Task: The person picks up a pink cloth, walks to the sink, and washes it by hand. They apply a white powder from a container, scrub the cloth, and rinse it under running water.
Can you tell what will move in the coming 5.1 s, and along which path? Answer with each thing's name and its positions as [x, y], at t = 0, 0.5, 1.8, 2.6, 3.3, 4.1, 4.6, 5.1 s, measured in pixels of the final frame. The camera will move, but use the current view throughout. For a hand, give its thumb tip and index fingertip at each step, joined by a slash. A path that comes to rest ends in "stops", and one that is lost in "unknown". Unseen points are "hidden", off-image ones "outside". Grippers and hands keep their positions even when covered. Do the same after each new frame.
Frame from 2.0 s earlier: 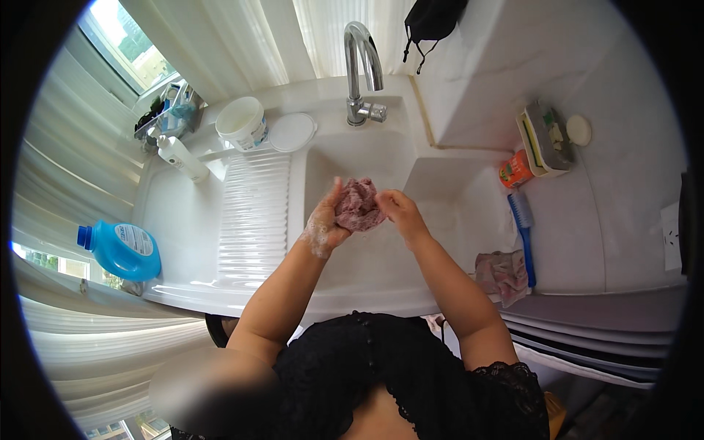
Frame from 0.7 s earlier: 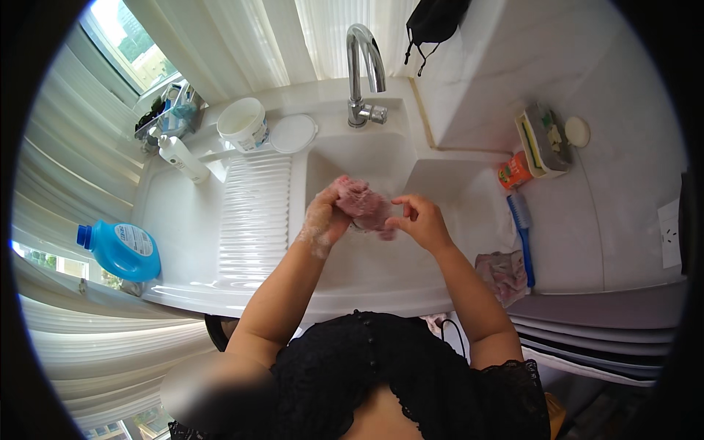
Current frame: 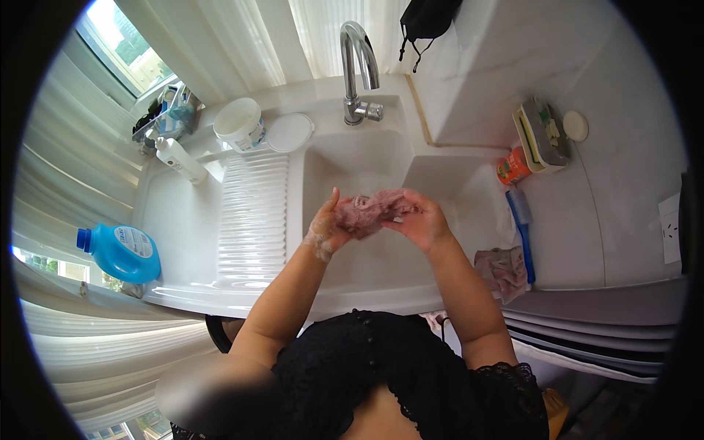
pink cloth: [371, 211] [353, 215] [375, 214] [377, 215] [369, 208] [366, 229] [348, 218] [363, 229]
left hand: [336, 187]/[358, 195] [343, 189]/[366, 198] [369, 195]/[384, 202] [368, 189]/[371, 186] [357, 198]/[377, 209] [363, 196]/[371, 198] [366, 202]/[371, 203] [354, 194]/[368, 198]
right hand: [409, 191]/[390, 194] [378, 205]/[377, 211] [363, 212]/[370, 211] [394, 192]/[389, 197] [374, 193]/[379, 178] [360, 208]/[363, 208] [360, 202]/[365, 209] [357, 202]/[363, 207]

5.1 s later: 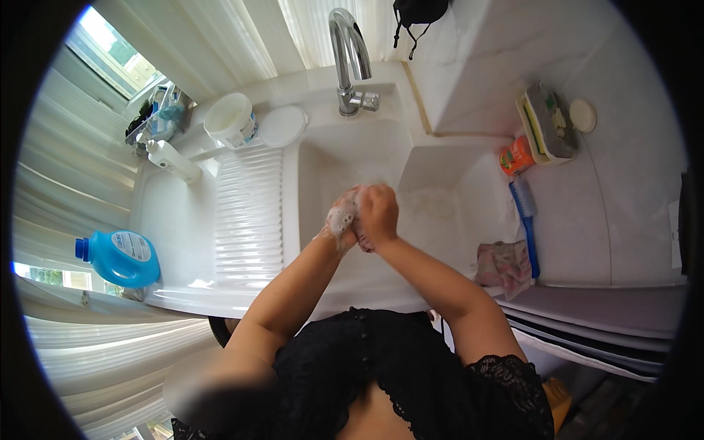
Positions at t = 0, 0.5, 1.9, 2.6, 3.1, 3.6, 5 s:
pink cloth: [361, 223] [366, 205] [347, 219] [368, 203] [365, 209] [345, 219] [358, 219]
left hand: [351, 187]/[365, 191] [344, 176]/[345, 180] [353, 185]/[363, 194] [368, 203]/[366, 198] [344, 184]/[361, 188] [347, 190]/[361, 193] [356, 187]/[367, 193]
right hand: [354, 196]/[360, 201] [375, 190]/[368, 195] [344, 213]/[354, 216] [382, 182]/[373, 189] [365, 182]/[369, 174] [342, 212]/[350, 213] [357, 194]/[362, 199]

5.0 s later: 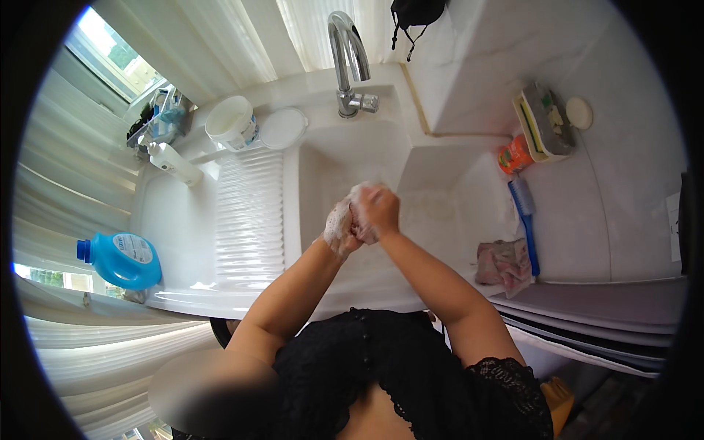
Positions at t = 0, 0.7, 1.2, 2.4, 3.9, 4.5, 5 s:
pink cloth: [360, 220] [375, 203] [348, 216] [365, 215] [363, 194] [365, 199] [357, 191]
left hand: [357, 188]/[369, 194] [341, 182]/[369, 194] [352, 198]/[365, 200] [353, 191]/[369, 192] [377, 204]/[372, 205] [379, 216]/[367, 208] [371, 206]/[357, 195]
right hand: [359, 195]/[364, 200] [386, 191]/[384, 179] [345, 217]/[353, 216] [366, 183]/[368, 182] [352, 154]/[362, 176] [363, 167]/[373, 172] [380, 98]/[384, 103]

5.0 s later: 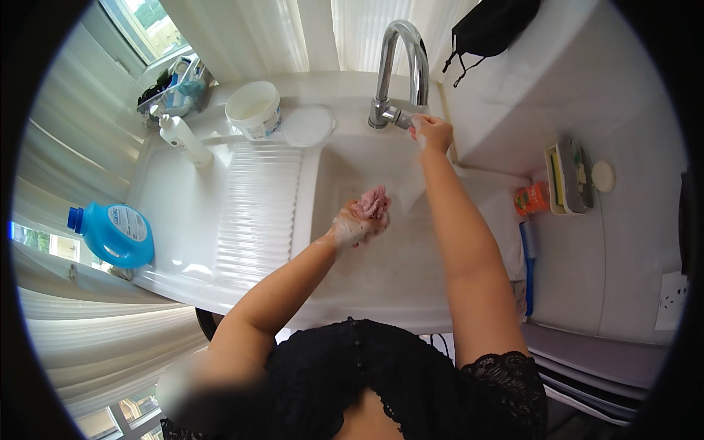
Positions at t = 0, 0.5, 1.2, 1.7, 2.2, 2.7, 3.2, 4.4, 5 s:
pink cloth: [373, 205] [369, 228] [384, 174] [385, 227] [400, 218] [400, 217] [396, 220] [391, 203] [389, 199]
left hand: [385, 223]/[372, 208] [378, 219]/[376, 229] [392, 160]/[398, 167] [387, 236]/[386, 212] [410, 229]/[407, 223] [412, 224]/[409, 223] [396, 227]/[393, 222] [396, 213]/[384, 180] [383, 186]/[385, 180]
right hand: [413, 114]/[415, 119] [379, 185]/[377, 192] [414, 186]/[414, 187] [389, 190]/[386, 199] [406, 175]/[398, 184] [405, 114]/[407, 122] [417, 130]/[424, 145] [389, 202]/[387, 198] [399, 182]/[404, 186]

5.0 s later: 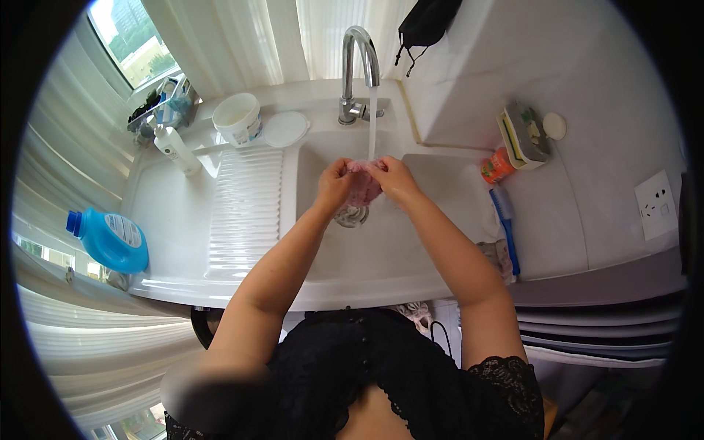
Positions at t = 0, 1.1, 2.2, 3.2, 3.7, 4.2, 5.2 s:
pink cloth: [363, 184] [359, 192] [363, 203] [365, 203] [372, 192] stops
left hand: [356, 172]/[357, 167] [342, 163]/[342, 176] [355, 180]/[370, 185] [353, 179]/[361, 188] [366, 182]/[381, 180] [347, 184]/[352, 182] [370, 167]/[373, 162]
right hand: [370, 167]/[375, 170] [366, 159]/[364, 164] [367, 185]/[363, 191] [374, 183]/[371, 186] [367, 190]/[371, 181] [381, 177]/[383, 173] [387, 189]/[391, 186]

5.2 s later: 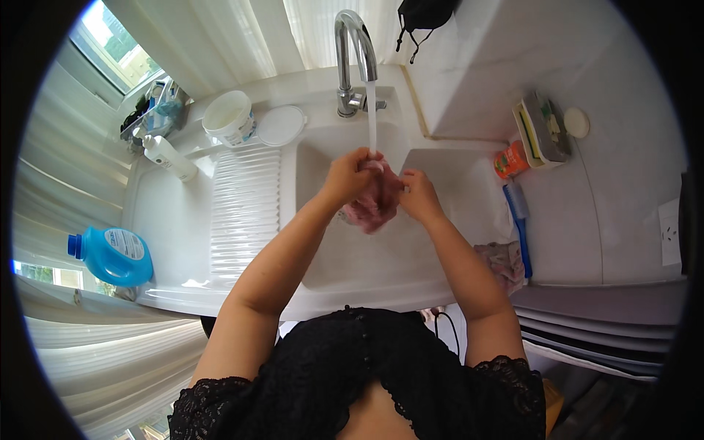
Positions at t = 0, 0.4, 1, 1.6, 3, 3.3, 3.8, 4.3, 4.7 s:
pink cloth: [373, 196] [372, 182] [354, 176] [362, 183] [373, 198] [374, 205] [371, 196] [363, 187] [369, 179]
left hand: [373, 166]/[375, 159] [346, 161]/[352, 147] [353, 149]/[373, 155] [336, 156]/[357, 160] [354, 175]/[374, 183] [365, 179]/[374, 185] [357, 169]/[357, 178] [314, 171]/[339, 161] [347, 150]/[374, 151]
right hand: [392, 186]/[396, 182] [381, 172]/[388, 168] [369, 198]/[371, 189] [397, 147]/[383, 151] [367, 187]/[376, 189] [373, 186]/[378, 192] [375, 176]/[375, 177] [393, 187]/[394, 168] [388, 195]/[383, 170]

